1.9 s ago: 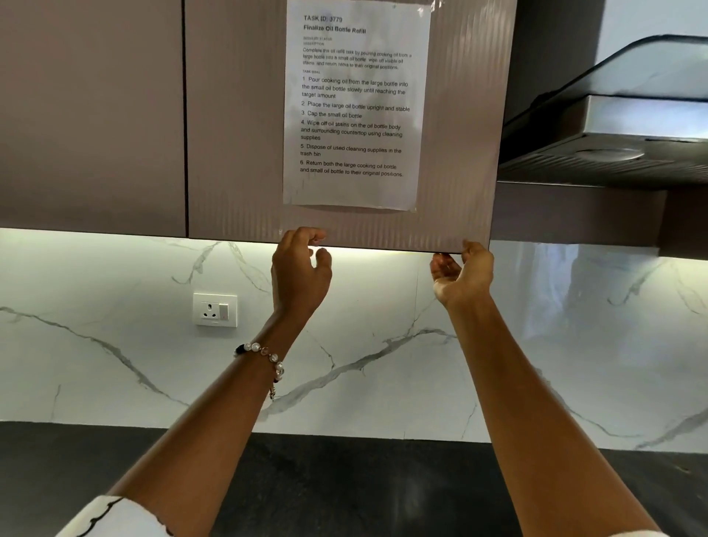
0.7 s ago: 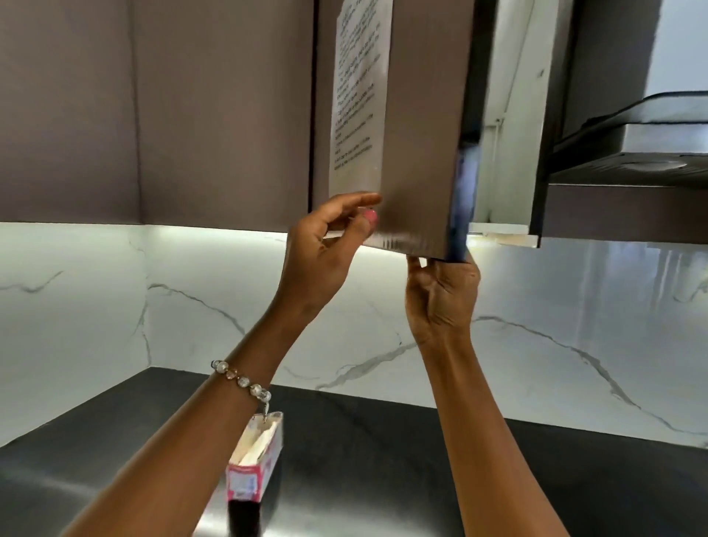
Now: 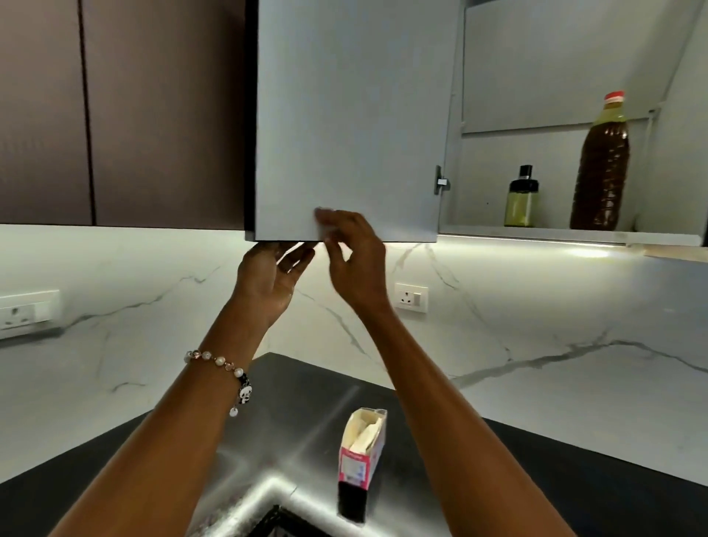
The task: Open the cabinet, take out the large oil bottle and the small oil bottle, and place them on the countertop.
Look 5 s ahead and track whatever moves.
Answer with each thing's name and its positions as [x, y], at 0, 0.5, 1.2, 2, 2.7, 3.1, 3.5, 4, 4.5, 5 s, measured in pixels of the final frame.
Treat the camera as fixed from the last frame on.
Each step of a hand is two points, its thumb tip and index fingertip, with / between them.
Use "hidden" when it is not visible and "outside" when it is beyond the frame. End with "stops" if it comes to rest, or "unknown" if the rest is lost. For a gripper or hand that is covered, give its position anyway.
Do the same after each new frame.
brown cabinet door with paper sheet: [352, 120] [338, 129] [380, 167] stops
large ribbed plastic oil bottle: [602, 168] [602, 168] [602, 168] [587, 176] [596, 165] [630, 194] [618, 316] [576, 458] [556, 479] [549, 484]
small glass oil bottle: [520, 207] [520, 207] [520, 207] [513, 209] [516, 197] [531, 236] [534, 341] [508, 469] [491, 492] [484, 495]
red bottle cap: [614, 96] [614, 96] [614, 96] [598, 108] [619, 92] [665, 107] [639, 233] [589, 378] [563, 401] [558, 414]
black spout cap: [524, 180] [524, 180] [524, 180] [516, 183] [514, 167] [531, 203] [531, 309] [508, 441] [491, 470] [481, 475]
left hand: [286, 232]/[293, 222] [301, 238]/[306, 238] [489, 220]/[493, 223] [530, 211]/[513, 203] [530, 188]/[515, 189] [537, 232]/[530, 227] [548, 347]/[530, 329] [529, 486]/[505, 454] [511, 512]/[488, 473] [502, 515]/[481, 475]
right hand: [332, 237]/[323, 213] [334, 247]/[328, 221] [560, 214]/[555, 206] [563, 196]/[579, 188] [572, 182]/[591, 174] [595, 223]/[610, 206] [578, 358]/[611, 324] [548, 500]/[582, 461] [529, 510]/[563, 484] [521, 510]/[557, 486]

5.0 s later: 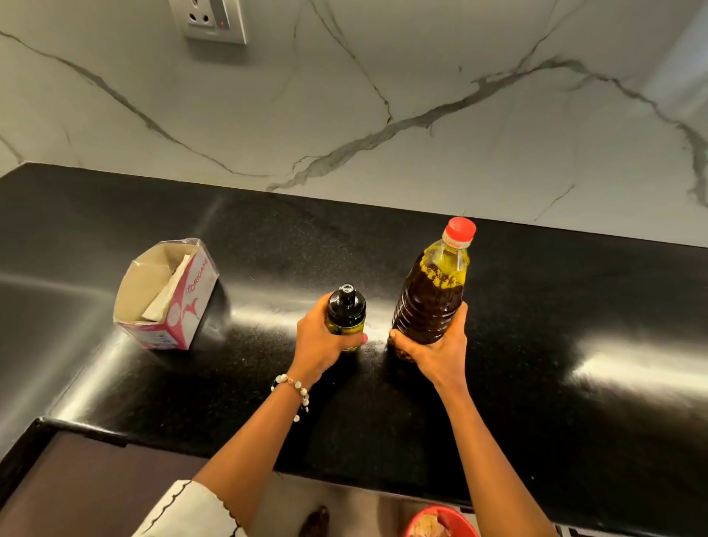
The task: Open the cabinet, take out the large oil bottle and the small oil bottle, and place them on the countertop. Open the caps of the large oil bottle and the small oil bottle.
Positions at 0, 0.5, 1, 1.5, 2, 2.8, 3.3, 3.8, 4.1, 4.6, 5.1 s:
left hand: [369, 343]/[348, 301] [368, 348]/[338, 298] [301, 263]/[290, 243] unknown
right hand: [391, 336]/[439, 297] [395, 350]/[439, 305] [405, 302]/[417, 310] unknown

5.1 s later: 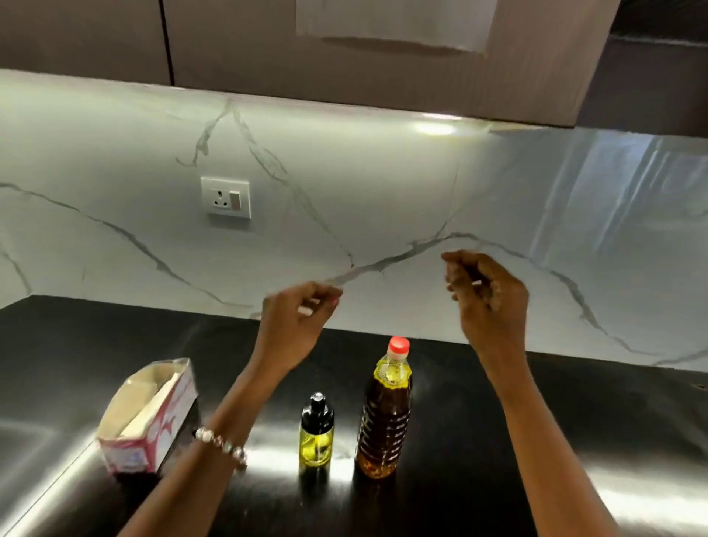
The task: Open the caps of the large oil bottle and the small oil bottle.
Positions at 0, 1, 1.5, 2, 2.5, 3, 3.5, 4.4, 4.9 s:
red bottle cap: [398, 345] [390, 359] [392, 359] [390, 361] [391, 358] [388, 356] [390, 353] [430, 403] [420, 491]
left hand: [336, 298]/[342, 289] [388, 404]/[377, 363] [388, 406]/[380, 363] [391, 406]/[384, 368] [390, 405]/[382, 369] [389, 405]/[381, 368] [390, 405]/[381, 369] [389, 408]/[371, 365] [386, 444]/[359, 396]
right hand: [454, 263]/[447, 254] [369, 354]/[386, 352] [373, 357]/[384, 347] [380, 367]/[371, 349] [377, 364]/[373, 346] [375, 362]/[369, 344] [380, 361]/[373, 341] [422, 410]/[430, 406] [414, 501]/[418, 495]

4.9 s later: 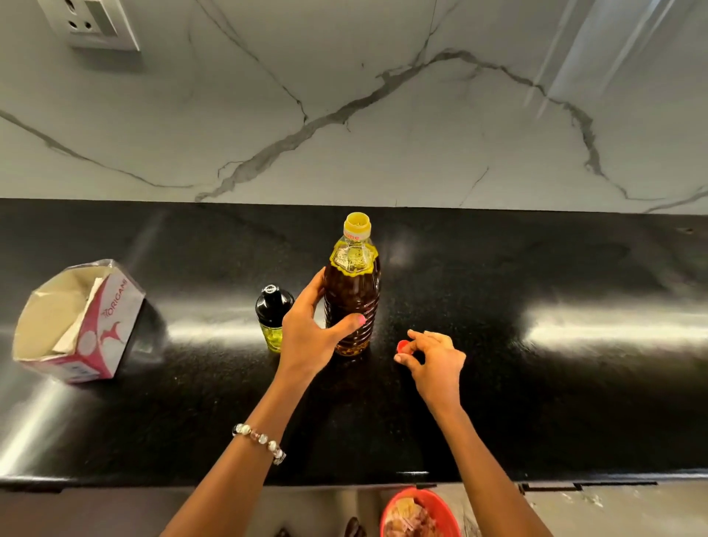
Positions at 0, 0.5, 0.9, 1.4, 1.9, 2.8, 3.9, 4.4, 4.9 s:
small glass oil bottle: [274, 331] [274, 331] [274, 331] [249, 328] [245, 330] [247, 331] stops
black spout cap: [273, 303] [273, 303] [273, 303] [258, 307] stops
left hand: [365, 319]/[330, 271] [298, 351]/[294, 336] [289, 350]/[263, 307] [275, 343]/[269, 305] [272, 344]/[271, 308] [272, 343]/[272, 306] [279, 344]/[271, 307] stops
right hand: [397, 359]/[401, 353] [364, 354]/[363, 353] [262, 332]/[299, 292] [240, 317]/[270, 290] [248, 330]/[258, 292] [242, 325]/[258, 298] [248, 326]/[259, 293] [241, 325]/[262, 299] [242, 325]/[262, 297]

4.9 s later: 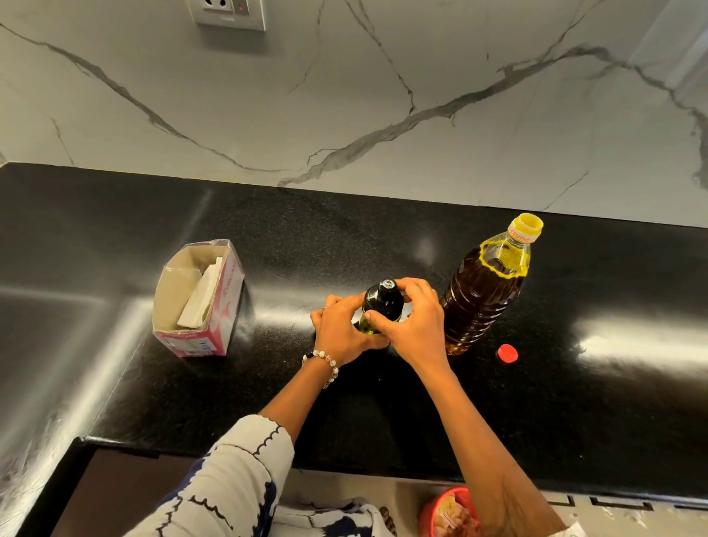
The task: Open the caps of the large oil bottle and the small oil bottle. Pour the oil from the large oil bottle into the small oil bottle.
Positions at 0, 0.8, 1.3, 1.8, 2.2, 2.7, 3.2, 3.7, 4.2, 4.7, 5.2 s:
black spout cap: [384, 299] [384, 298] [383, 299] [383, 297] [384, 298] [384, 298] [402, 282] [421, 353] [423, 380] stops
left hand: [393, 334]/[384, 297] [394, 337]/[383, 299] [391, 337]/[382, 302] [391, 337]/[381, 300] [391, 338]/[381, 302] [393, 336]/[381, 304] [394, 334]/[373, 294] [391, 330]/[368, 288] [392, 333]/[368, 295] [397, 333]/[371, 297] [392, 327]/[366, 294]
right hand: [367, 312]/[385, 286] [362, 319]/[387, 271] [360, 319]/[385, 274] [359, 319]/[383, 275] [363, 321]/[382, 278] [361, 319]/[386, 279] [378, 290]/[399, 276] [424, 345]/[419, 341] [406, 394]/[430, 361] [461, 322]/[517, 287] [448, 305]/[490, 268]

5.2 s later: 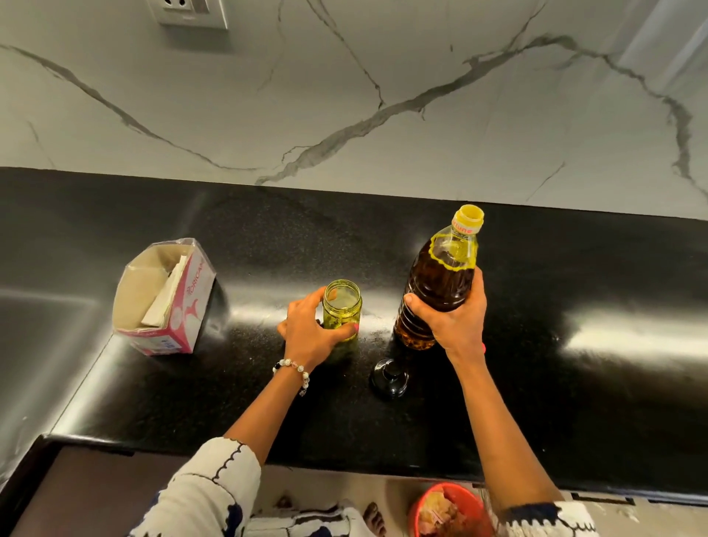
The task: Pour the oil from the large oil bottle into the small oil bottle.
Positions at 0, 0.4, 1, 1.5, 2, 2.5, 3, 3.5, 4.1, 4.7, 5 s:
large ribbed plastic oil bottle: [440, 285] [441, 284] [426, 291] [405, 311] [415, 321] [417, 320] [421, 318] [421, 314] stops
small glass oil bottle: [341, 310] [342, 312] [339, 308] [325, 304] stops
left hand: [357, 324]/[333, 291] [361, 325]/[336, 293] [355, 321]/[331, 289] [342, 315]/[318, 283] [342, 318]/[317, 285] [338, 322]/[316, 287] [342, 321]/[317, 287] stops
right hand: [407, 300]/[450, 262] [409, 299]/[448, 261] [409, 311]/[415, 254] [395, 328]/[384, 268] [405, 338]/[389, 281] [407, 338]/[388, 283] [413, 335]/[393, 282] [414, 333]/[393, 284] [420, 331]/[397, 287] stops

